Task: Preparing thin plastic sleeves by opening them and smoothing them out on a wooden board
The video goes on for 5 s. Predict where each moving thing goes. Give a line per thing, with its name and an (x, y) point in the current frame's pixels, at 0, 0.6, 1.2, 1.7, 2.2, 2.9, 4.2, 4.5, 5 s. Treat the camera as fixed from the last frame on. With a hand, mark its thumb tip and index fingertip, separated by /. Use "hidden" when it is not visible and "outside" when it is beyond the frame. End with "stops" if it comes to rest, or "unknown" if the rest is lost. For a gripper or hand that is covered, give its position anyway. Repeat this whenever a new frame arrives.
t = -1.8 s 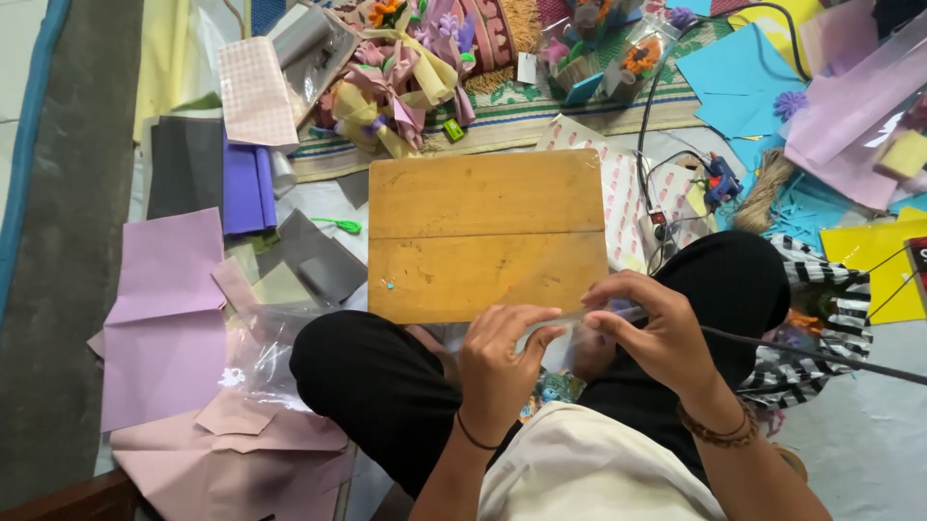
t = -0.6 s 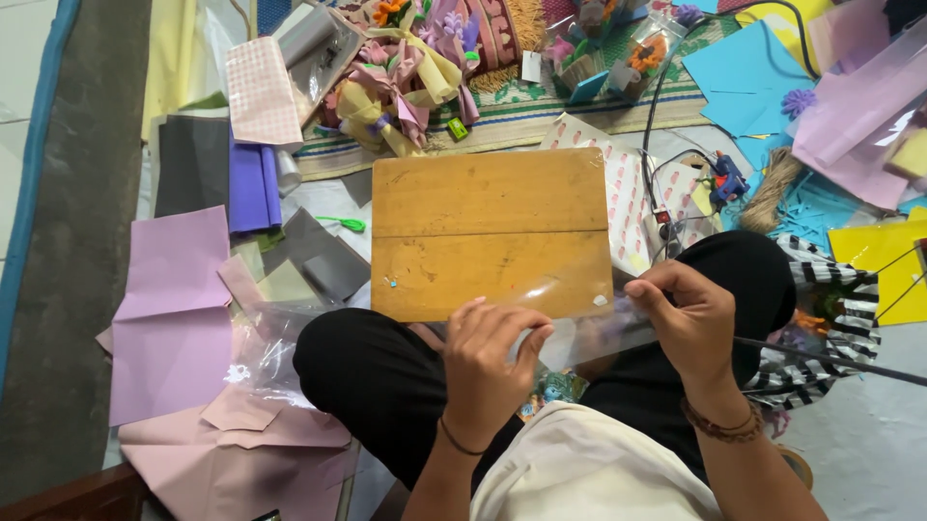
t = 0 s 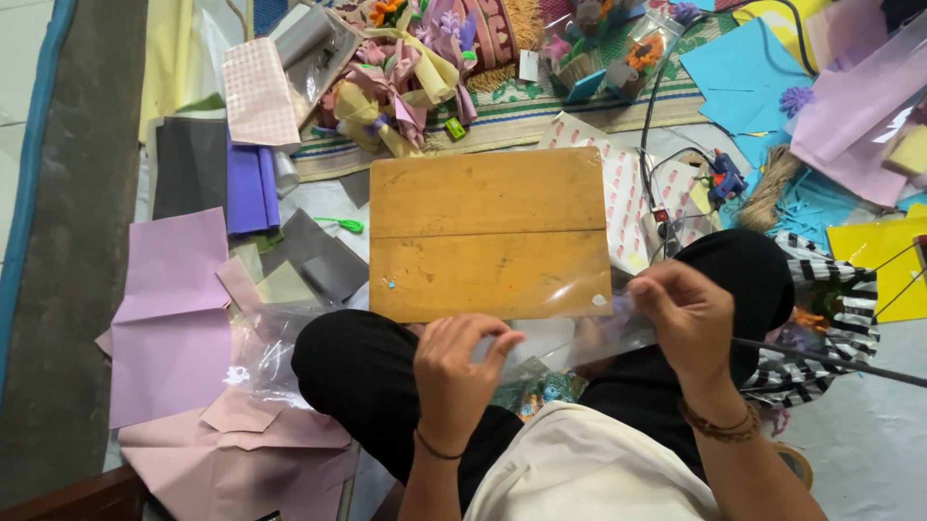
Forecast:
clear plastic sleeve: (565, 318) (565, 296) (571, 276) (548, 301) (546, 317) (546, 300) (544, 302) (544, 309) (548, 310)
left hand: (522, 335)/(503, 338) (483, 329)/(495, 306) (516, 322)/(497, 287) (553, 339)/(550, 322) (550, 335)/(544, 329) (555, 334)/(547, 334) (552, 332)/(550, 321) (554, 334)/(552, 323) (540, 332)/(536, 304)
right hand: (633, 287)/(635, 292) (662, 270)/(655, 275) (637, 287)/(656, 250) (597, 334)/(593, 295) (602, 334)/(590, 315) (599, 332)/(598, 322) (589, 352)/(585, 313) (588, 341)/(582, 323) (611, 323)/(610, 309)

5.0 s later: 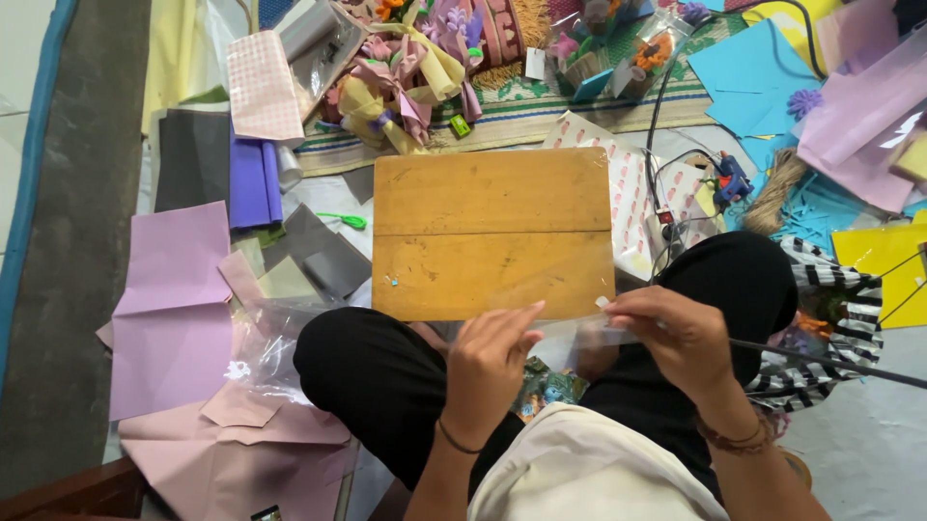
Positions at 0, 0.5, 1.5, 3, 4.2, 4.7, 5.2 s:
clear plastic sleeve: (550, 311) (551, 309) (539, 260) (558, 269) (567, 301) (575, 303) (555, 307)
left hand: (543, 334)/(539, 305) (523, 341)/(515, 331) (520, 298)/(511, 294) (507, 319)/(506, 316) (533, 339)/(544, 331) (567, 371)/(574, 341) (538, 349)/(547, 327)
right hand: (614, 325)/(613, 311) (608, 331)/(605, 317) (597, 299)/(593, 271) (604, 303)/(592, 291) (601, 295)/(586, 300) (585, 328)/(572, 319) (582, 335)/(560, 313)

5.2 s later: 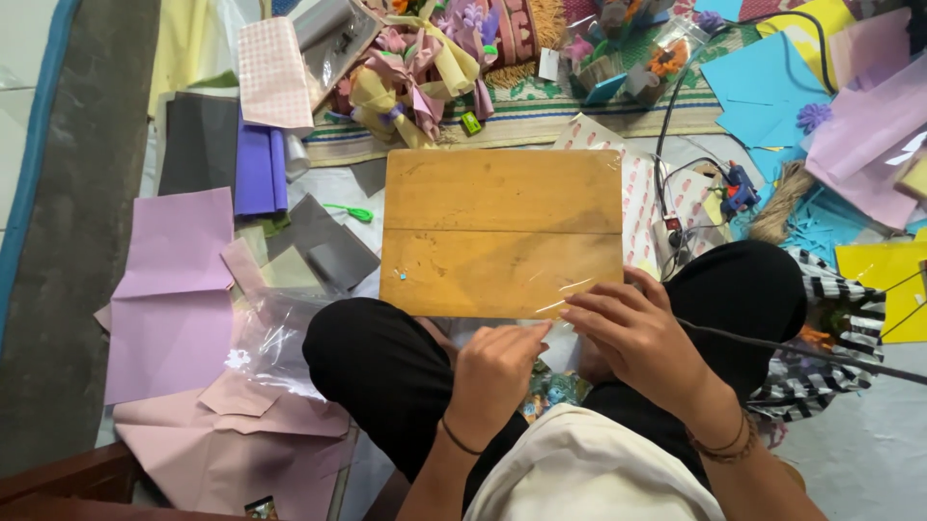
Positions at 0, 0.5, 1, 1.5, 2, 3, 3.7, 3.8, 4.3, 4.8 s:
clear plastic sleeve: (558, 307) (553, 322) (559, 318) (561, 306) (557, 312) (554, 313) (551, 300) (546, 293) (541, 280) (534, 279)
left hand: (540, 348)/(550, 326) (539, 364)/(553, 339) (545, 377)/(553, 348) (556, 355)/(551, 346) (558, 354)/(552, 349) (550, 352)/(551, 347) (559, 343)/(558, 324) (558, 330)/(555, 322) (539, 310)/(536, 300) (536, 314)/(534, 304)
right hand: (584, 336)/(563, 312) (593, 356)/(573, 333) (600, 362)/(575, 341) (594, 359)/(574, 340) (575, 358)/(571, 345) (592, 352)/(588, 331) (591, 336)/(595, 322) (586, 333)/(593, 314) (611, 308)/(617, 284) (610, 310)/(614, 301)

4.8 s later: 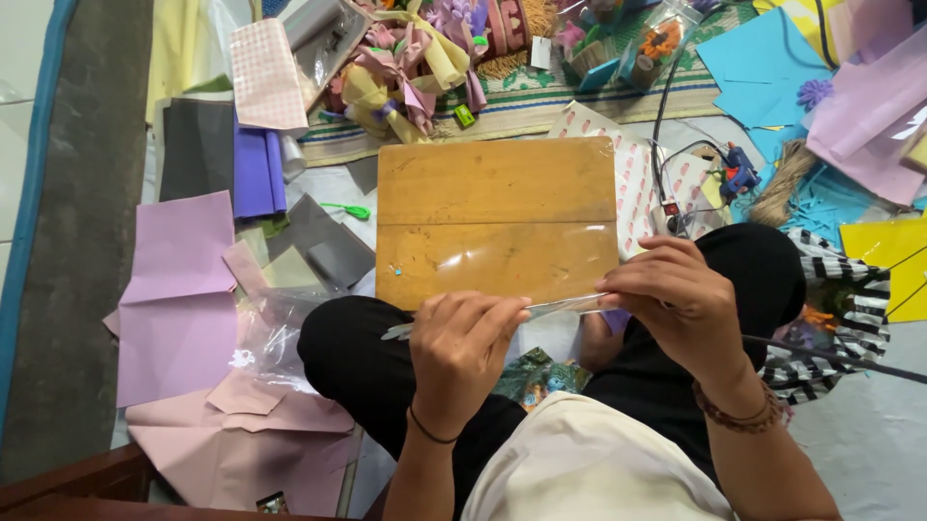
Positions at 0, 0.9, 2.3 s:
clear plastic sleeve: (521, 275) (507, 297) (292, 340)
left hand: (524, 310)/(521, 300) (464, 299)/(480, 286) (290, 354)/(279, 345)
right hand: (600, 304)/(603, 294) (614, 304)/(615, 242) (519, 356)/(497, 343)

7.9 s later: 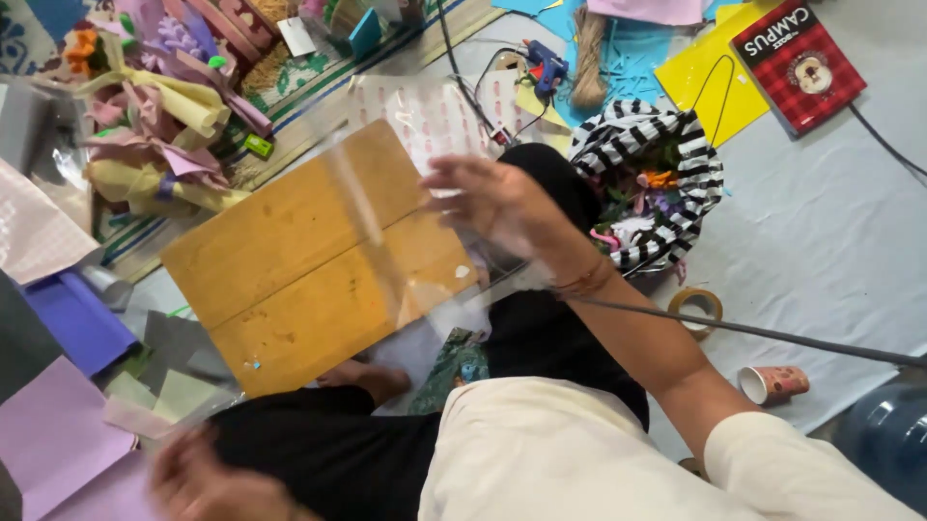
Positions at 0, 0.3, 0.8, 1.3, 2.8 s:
clear plastic sleeve: (406, 217) (345, 276) (301, 298) (322, 289) (316, 295)
left hand: (191, 437)/(178, 431) (357, 366)/(337, 313) (293, 373)/(301, 337) (300, 357)/(309, 329) (343, 346)/(313, 329)
right hand: (462, 168)/(436, 155) (402, 262)/(389, 248) (535, 80)/(527, 69) (550, 121)/(555, 84) (665, 344)/(663, 348)

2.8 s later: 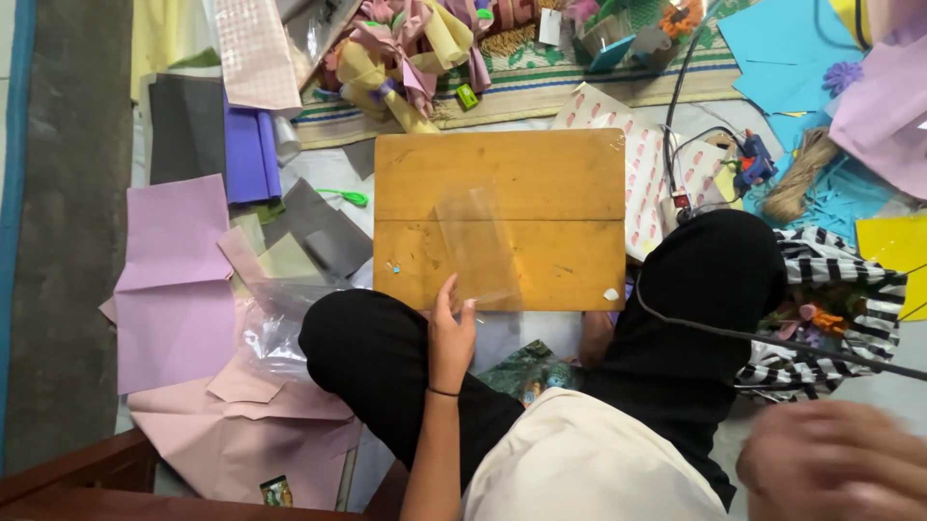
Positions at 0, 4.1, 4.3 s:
clear plastic sleeve: (475, 253) (539, 253) (542, 255)
left hand: (472, 306)/(455, 278) (256, 355)/(250, 339) (388, 309)/(384, 281)
right hand: (821, 459)/(818, 461) (589, 265)/(589, 230) (599, 270)/(598, 233)

